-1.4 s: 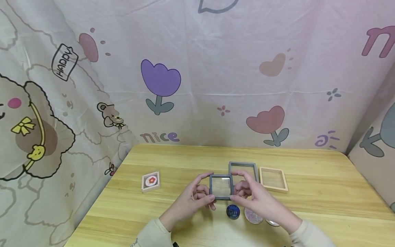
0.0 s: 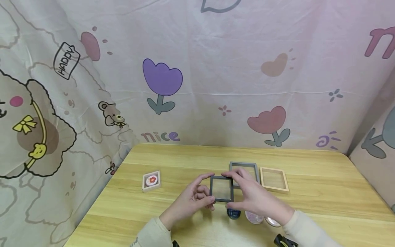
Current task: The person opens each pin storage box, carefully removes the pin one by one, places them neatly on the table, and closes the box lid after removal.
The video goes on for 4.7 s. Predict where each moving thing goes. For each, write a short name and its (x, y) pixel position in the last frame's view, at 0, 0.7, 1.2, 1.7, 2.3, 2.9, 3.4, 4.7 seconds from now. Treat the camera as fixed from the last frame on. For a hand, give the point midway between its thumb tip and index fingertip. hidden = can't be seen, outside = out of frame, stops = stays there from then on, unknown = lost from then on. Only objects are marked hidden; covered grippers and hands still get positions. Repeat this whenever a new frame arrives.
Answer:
small black frame box: (222, 189) (216, 178) (218, 176) (218, 177) (216, 177) (220, 175) stops
small pink frame box: (151, 181) (151, 181) (151, 181) (151, 181) (151, 181) (151, 181) (151, 181) (159, 186)
white pin with red flower: (152, 180) (152, 180) (152, 180) (152, 180) (152, 180) (152, 180) (152, 180) (159, 185)
left hand: (210, 187) (199, 182) (199, 184) (202, 188) (198, 188) (168, 172) (144, 172) (150, 183)
right hand: (220, 191) (216, 180) (217, 179) (217, 179) (211, 177) (188, 186) (166, 199) (157, 195)

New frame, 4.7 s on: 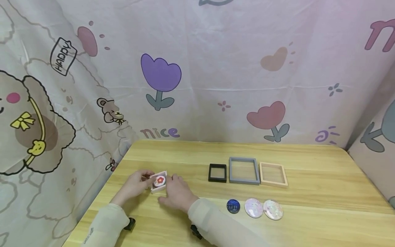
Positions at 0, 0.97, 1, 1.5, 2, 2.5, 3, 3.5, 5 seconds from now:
small pink frame box: (159, 182) (170, 185) (170, 185) (184, 183) (210, 182) (234, 182) (242, 184) (242, 184) (235, 182)
white pin with red flower: (159, 180) (172, 185) (172, 185) (184, 182) (210, 181) (233, 182) (241, 184) (240, 184) (235, 183)
left hand: (150, 179) (161, 187) (161, 187) (170, 184) (197, 183) (220, 185) (230, 188) (229, 188) (224, 186)
right hand: (157, 191) (168, 193) (168, 193) (182, 186) (208, 184) (225, 185) (235, 188) (235, 187) (242, 163)

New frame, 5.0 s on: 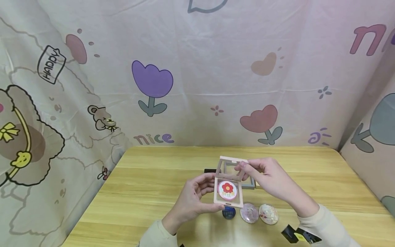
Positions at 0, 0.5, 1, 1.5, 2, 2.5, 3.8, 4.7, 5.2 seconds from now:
small pink frame box: (228, 189) (220, 187) (219, 187) (220, 186) (219, 186) (205, 179) (197, 174) (200, 176) (207, 181)
white pin with red flower: (228, 190) (219, 187) (219, 186) (220, 186) (219, 188) (225, 185) (212, 209) (215, 209) (215, 209)
left hand: (218, 192) (210, 190) (211, 189) (212, 189) (210, 189) (196, 183) (187, 179) (189, 181) (197, 186)
right hand: (235, 169) (237, 175) (219, 186) (212, 189) (211, 191) (215, 188) (206, 214) (211, 200) (220, 170)

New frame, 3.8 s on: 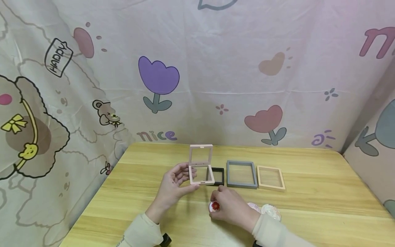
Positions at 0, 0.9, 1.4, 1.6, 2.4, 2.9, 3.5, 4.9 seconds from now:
small pink frame box: (201, 172) (203, 174) (211, 179) (216, 181) (222, 184) (221, 182) (220, 180) (197, 177)
left hand: (191, 176) (193, 179) (201, 184) (205, 186) (211, 188) (211, 186) (210, 180) (192, 182)
right hand: (208, 212) (214, 198) (224, 168) (227, 163) (220, 186) (219, 185) (224, 181) (223, 192)

